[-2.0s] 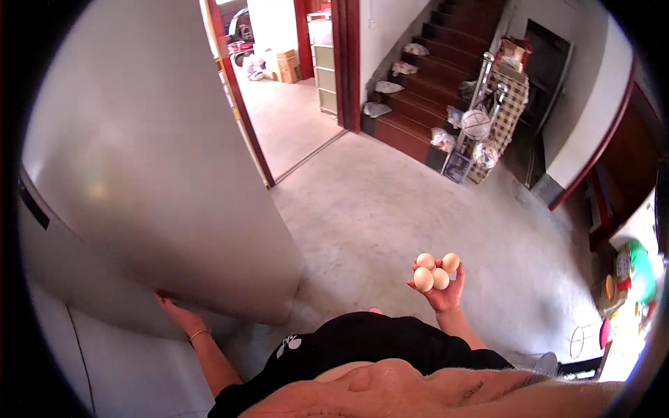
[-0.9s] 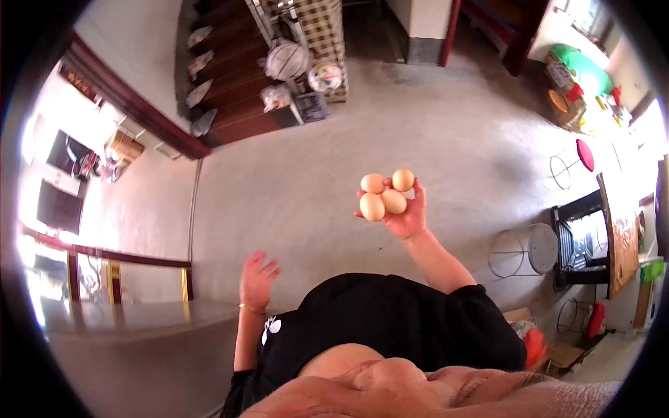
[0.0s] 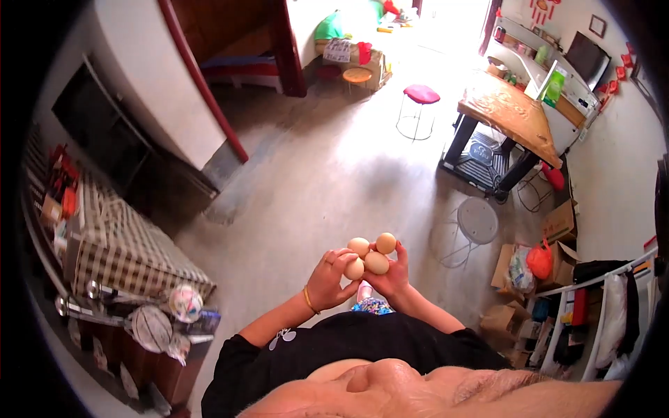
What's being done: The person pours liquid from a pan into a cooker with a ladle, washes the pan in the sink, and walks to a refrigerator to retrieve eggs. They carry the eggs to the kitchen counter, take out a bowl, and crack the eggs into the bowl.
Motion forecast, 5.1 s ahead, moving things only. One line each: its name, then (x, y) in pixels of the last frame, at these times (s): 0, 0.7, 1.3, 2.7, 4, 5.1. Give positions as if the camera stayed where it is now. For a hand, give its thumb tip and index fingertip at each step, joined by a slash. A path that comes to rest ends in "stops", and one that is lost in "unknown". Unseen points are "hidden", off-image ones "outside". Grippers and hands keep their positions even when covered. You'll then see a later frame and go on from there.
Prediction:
light brown egg: (353, 269) (296, 127) (370, 48) (406, 8) hidden (428, 20)
pale pinkish egg: (359, 248) (388, 94) (380, 44) (408, 8) hidden (427, 20)
small brown egg: (386, 243) (404, 94) (389, 42) (437, 13) (457, 17) (465, 26)
whitish egg: (376, 262) (398, 101) (388, 45) (436, 14) (457, 18) (465, 26)
left hand: (357, 278)/(355, 257) (285, 123)/(297, 124) (375, 43)/(379, 49) (406, 6)/(409, 9) (413, 23)/(415, 25) (427, 20)/(428, 21)
right hand: (398, 240)/(374, 245) (412, 97)/(396, 94) (395, 41)/(383, 43) (440, 12)/(437, 13) (459, 16)/(457, 17) (467, 25)/(465, 26)

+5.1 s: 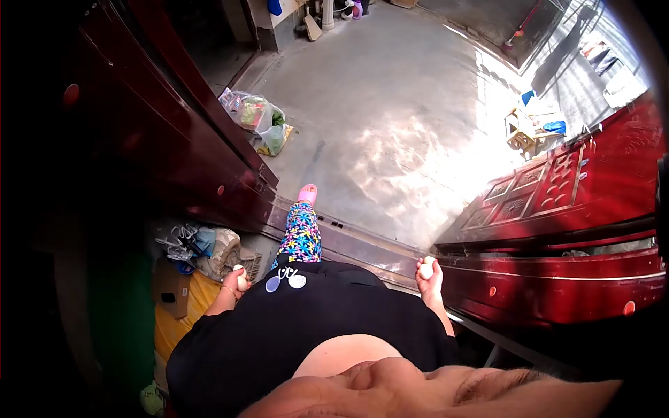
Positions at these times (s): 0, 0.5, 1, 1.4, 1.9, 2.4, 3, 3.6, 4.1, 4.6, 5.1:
light brown egg: (243, 282) (280, 156) (269, 122) hidden hidden hidden hidden (144, 44) (134, 42) (118, 52) hidden
pale pinkish egg: (238, 271) (280, 146) (263, 118) hidden hidden hidden hidden (141, 46) (131, 44) (115, 55) (105, 68)
small brown egg: (430, 261) hidden hidden hidden hidden hidden hidden hidden (143, 28) (118, 45) (102, 63)
whitish egg: (425, 271) (395, 147) (368, 69) (353, 35) (288, 17) (240, 11) (198, 18) (167, 24) (148, 29) (123, 45) hidden
left hand: (241, 266)/(244, 270) (282, 143)/(283, 147) (264, 113)/(266, 116) (258, 112)/(263, 114) (222, 56)/(225, 58) (200, 51)/(202, 51) (175, 61)/(175, 62) (141, 44)/(142, 47) (131, 43)/(132, 46) (115, 52)/(115, 56) (106, 66)/(104, 69)
right hand: (437, 258)/(426, 258) (424, 167)/(414, 169) (395, 84)/(388, 87) (351, 29)/(348, 32) (298, 14)/(295, 18) (235, 10)/(235, 13) (196, 17)/(195, 20) (181, 19)/(180, 22) (145, 28)/(145, 31) (120, 46)/(120, 49) (105, 67)/(102, 69)

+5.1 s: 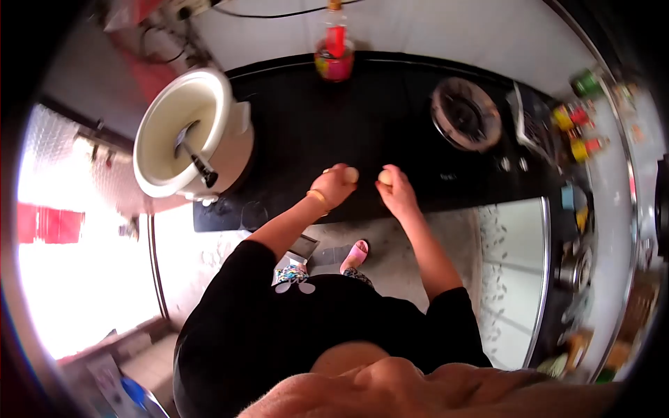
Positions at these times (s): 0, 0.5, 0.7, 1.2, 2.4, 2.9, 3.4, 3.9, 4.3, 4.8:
pale pinkish egg: (350, 175) hidden hidden hidden (374, 135) stops
small brown egg: (386, 178) hidden hidden hidden (401, 140) stops
whitish egg: hidden hidden hidden hidden (395, 153) (397, 165) (395, 171) (396, 171) (397, 172) (380, 175)
left hand: (354, 186)/(347, 169) (368, 147)/(363, 133) (374, 143)/(368, 129) (377, 141)/(370, 121) (358, 161)/(352, 129) (356, 168)/(350, 136) (356, 168)/(353, 139) (355, 170)/(351, 139) (336, 173)/(332, 147) (293, 257)/(299, 247)
right hand: (379, 182)/(386, 167) (388, 147)/(388, 129) (385, 139)/(385, 122) (382, 145)/(382, 121) (391, 154)/(399, 125) (397, 167)/(410, 144) (390, 178)/(404, 152) (391, 181)/(404, 154) (393, 181)/(407, 154) (272, 155)/(267, 115)

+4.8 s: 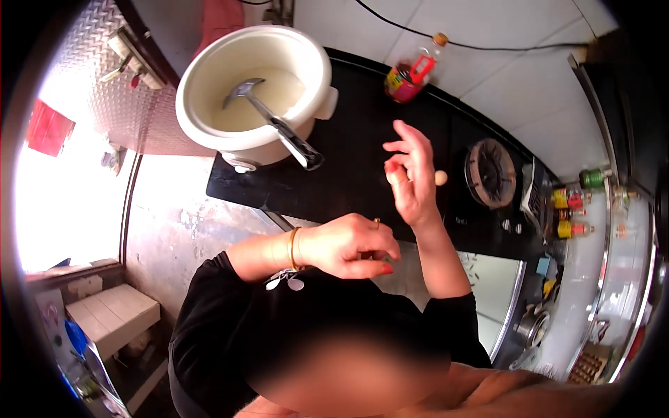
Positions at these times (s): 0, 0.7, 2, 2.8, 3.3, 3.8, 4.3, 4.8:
metal ladle with black handle: (272, 119) (273, 81) (301, 63) (272, 112) (316, 65) (256, 76) (284, 118) (284, 118)
pale patterned cabinet door: (280, 222) hidden (274, 237) (265, 229) (265, 228) (274, 228) (265, 220) (241, 234)
left hand: (385, 268)/(393, 260) (299, 248)/(301, 243) (291, 249)/(295, 242) (285, 253)/(290, 248) (286, 252)/(290, 245) (295, 238)/(299, 232) (297, 246)/(292, 245) (250, 267)/(236, 248)
right hand: (387, 165)/(398, 127) (320, 113)/(305, 98) (376, 76)/(357, 63) (332, 95)/(316, 92) (419, 79)/(399, 67) (313, 114)/(293, 98) (298, 160)/(288, 125) (309, 252)/(304, 246)

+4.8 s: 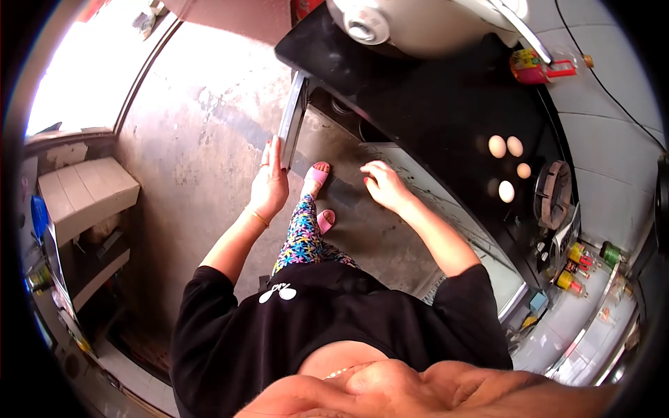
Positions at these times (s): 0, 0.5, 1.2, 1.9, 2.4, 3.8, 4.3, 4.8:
pale pinkish egg: (514, 146) (514, 146) (514, 146) (514, 146) (514, 146) (515, 138) (520, 146) (542, 166)
pale patterned cabinet door: (293, 120) (281, 107) (290, 117) (350, 141) (369, 150) (349, 151) (274, 121) (339, 133)
stainless steel bowl: hidden (363, 125) (360, 125) (454, 204) (458, 129) (458, 121) stops
left hand: (283, 170)/(277, 138) (262, 165)/(263, 133) (270, 169)/(269, 137) (357, 169)/(343, 139) (361, 171)/(351, 145) (339, 190)/(338, 167) (258, 154)/(247, 130) (504, 153)/(522, 140)
right hand: (367, 180)/(363, 170) (370, 123)/(373, 115) (364, 151)/(363, 138) (437, 263)/(441, 252) (446, 188)/(450, 172) (520, 147)/(519, 133) (523, 152)/(528, 136) (555, 172)/(550, 155)

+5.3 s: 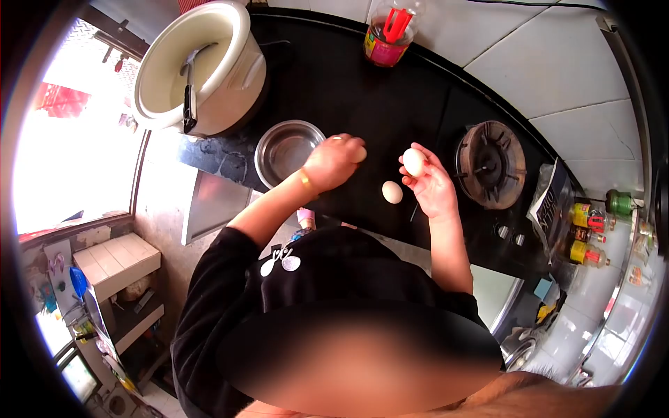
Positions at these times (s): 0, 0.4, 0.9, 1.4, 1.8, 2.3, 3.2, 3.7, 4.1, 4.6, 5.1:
light brown egg: (359, 154) (265, 151) (301, 136) (331, 145) (333, 144) (331, 142) (335, 145) (336, 142) (337, 141) (337, 133) (330, 129)
pale pinkish egg: (414, 162) (383, 155) (373, 149) (377, 129) (360, 133) (358, 152) hidden hidden hidden hidden hidden
stainless steel bowl: (291, 155) (293, 156) (336, 144) stops
left hand: (355, 162)/(363, 150) (273, 155)/(264, 141) (309, 141)/(302, 123) (320, 139)/(331, 140) (321, 139)/(335, 140) (316, 133)/(329, 130) (328, 152)/(332, 131) (328, 150)/(334, 128) (324, 149)/(334, 126) (315, 142)/(336, 115) (312, 139)/(335, 105)
right hand: (426, 161)/(414, 145) (396, 152)/(379, 140) (375, 153)/(370, 134) (369, 137)/(386, 112) (352, 139)/(364, 116) (351, 136)/(344, 124) (338, 154)/(337, 137) (338, 150)/(338, 133) (341, 147)/(340, 128) (360, 143)/(350, 118) (362, 140)/(344, 116)

